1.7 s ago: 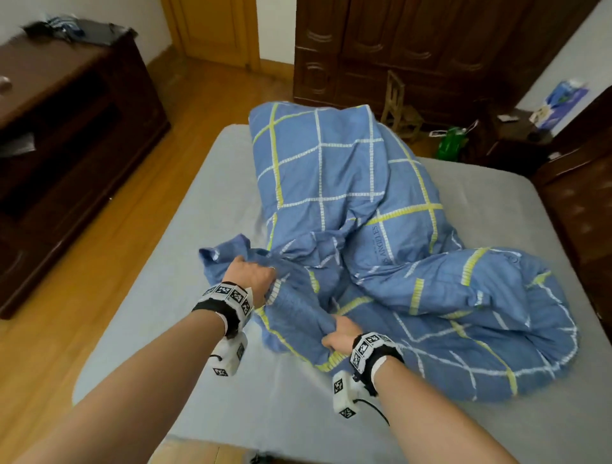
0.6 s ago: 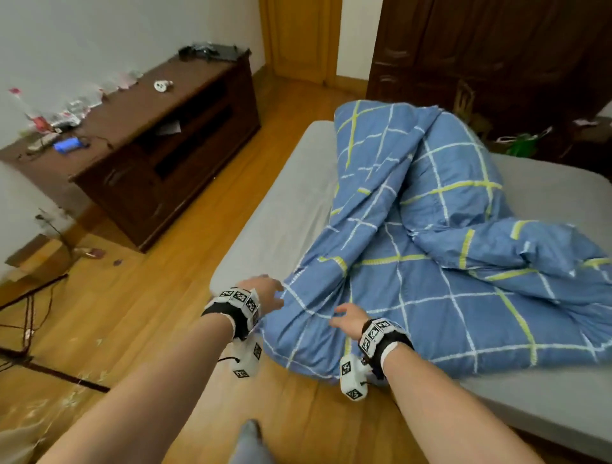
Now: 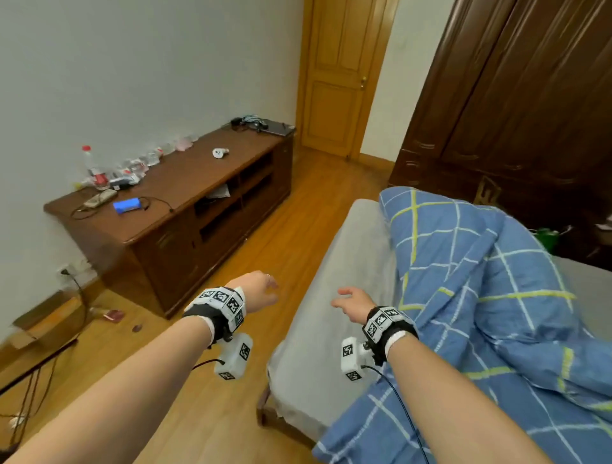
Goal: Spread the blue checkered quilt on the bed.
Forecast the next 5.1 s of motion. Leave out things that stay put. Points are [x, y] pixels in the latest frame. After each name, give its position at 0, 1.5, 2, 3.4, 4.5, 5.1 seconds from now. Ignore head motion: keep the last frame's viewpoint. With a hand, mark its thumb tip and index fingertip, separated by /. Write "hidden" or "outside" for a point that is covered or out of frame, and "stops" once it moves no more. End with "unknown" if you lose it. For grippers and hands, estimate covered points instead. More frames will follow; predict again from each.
blue checkered quilt: [488, 316] [488, 316] [488, 316] [488, 316] [476, 202] [448, 165]
left hand: [280, 295]/[279, 285] [316, 123]/[319, 125] [356, 113]/[358, 116] [492, 156]/[497, 162] [444, 186]/[447, 196] [414, 159]/[411, 162]
right hand: [331, 305]/[338, 296] [332, 143]/[334, 146] [364, 139]/[367, 143] [488, 167]/[497, 175] [434, 186]/[432, 187] [384, 153]/[382, 156]

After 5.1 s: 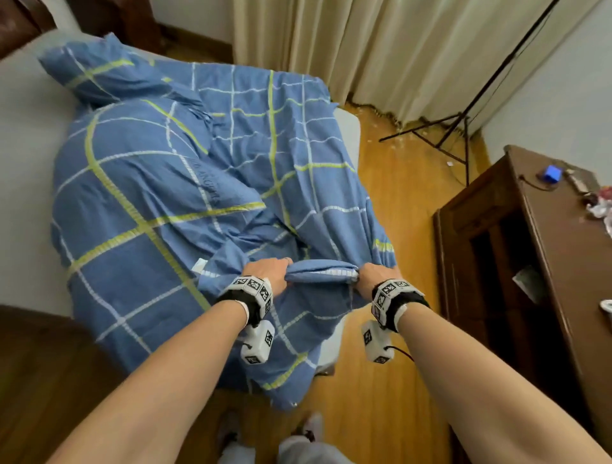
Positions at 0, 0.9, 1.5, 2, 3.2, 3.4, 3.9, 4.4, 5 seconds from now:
blue checkered quilt: [220, 196] [243, 212] [243, 212] [243, 212] outside outside outside outside [266, 177]
left hand: [280, 276]/[287, 270] [412, 387]/[389, 365] [287, 351]/[275, 331] [283, 283]/[273, 269] outside outside outside outside outside
right hand: [360, 283]/[361, 285] [437, 353]/[430, 344] [342, 311]/[348, 292] [303, 279]/[319, 262] outside outside outside outside outside

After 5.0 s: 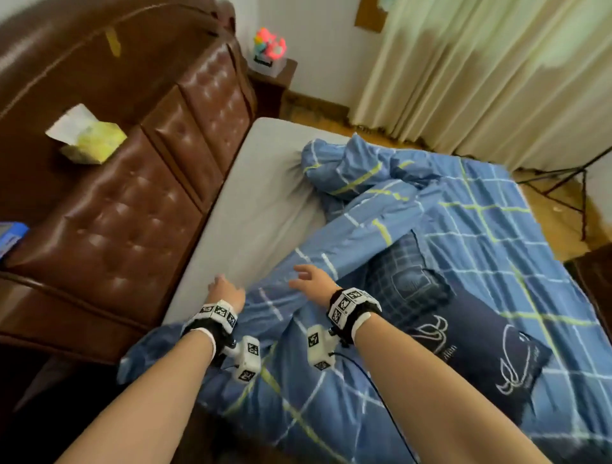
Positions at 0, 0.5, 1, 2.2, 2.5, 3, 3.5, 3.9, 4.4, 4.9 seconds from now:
left hand: [235, 294]/[221, 285] [601, 427]/[588, 411] outside outside outside outside outside [589, 108]/[582, 110] [583, 144]/[576, 149] [529, 159]/[516, 162]
right hand: [286, 283]/[292, 270] outside outside outside outside outside outside [588, 107]/[580, 109] [555, 127]/[554, 132] [514, 149]/[506, 158]

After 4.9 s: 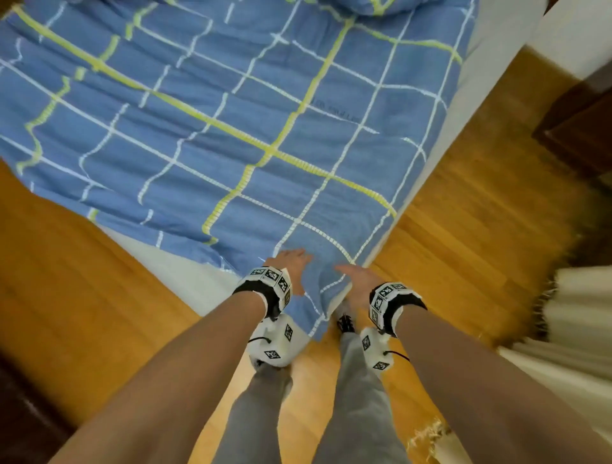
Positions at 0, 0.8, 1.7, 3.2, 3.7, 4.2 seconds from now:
blue checkered quilt: [249, 120] [277, 148] [251, 120] [251, 120] [251, 120] outside
left hand: [300, 292]/[311, 254] [302, 282]/[300, 263] [330, 380]/[322, 345] outside outside outside
right hand: [349, 305]/[334, 267] [323, 280]/[325, 268] [386, 382]/[369, 343] outside outside outside/[441, 0]

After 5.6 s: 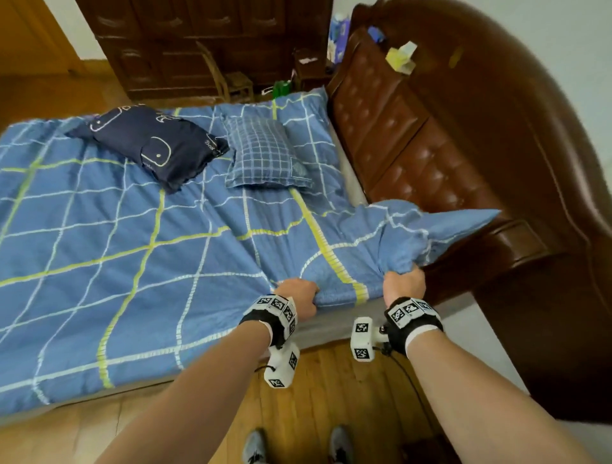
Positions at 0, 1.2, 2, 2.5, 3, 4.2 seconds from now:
blue checkered quilt: [191, 234] [196, 232] [196, 232] outside outside [182, 170]
left hand: [307, 303]/[307, 304] [198, 339]/[202, 320] outside outside outside outside
right hand: [394, 272]/[395, 265] [276, 301]/[281, 304] outside outside outside outside

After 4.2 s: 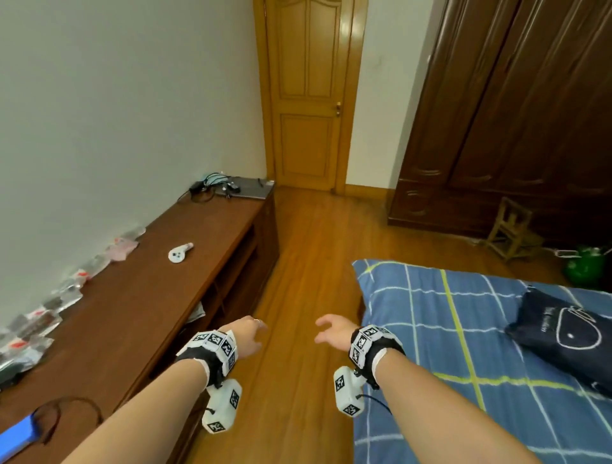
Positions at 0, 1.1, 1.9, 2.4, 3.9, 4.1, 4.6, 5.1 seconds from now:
blue checkered quilt: [488, 354] [488, 354] [488, 354] [488, 354] outside outside outside outside
left hand: [260, 344]/[268, 326] [370, 146]/[375, 147] [495, 150]/[500, 154] [591, 164]/[598, 167] outside outside outside outside
right hand: [314, 343]/[313, 326] [387, 156]/[388, 157] [492, 167]/[494, 170] [592, 178]/[596, 183] outside outside outside outside

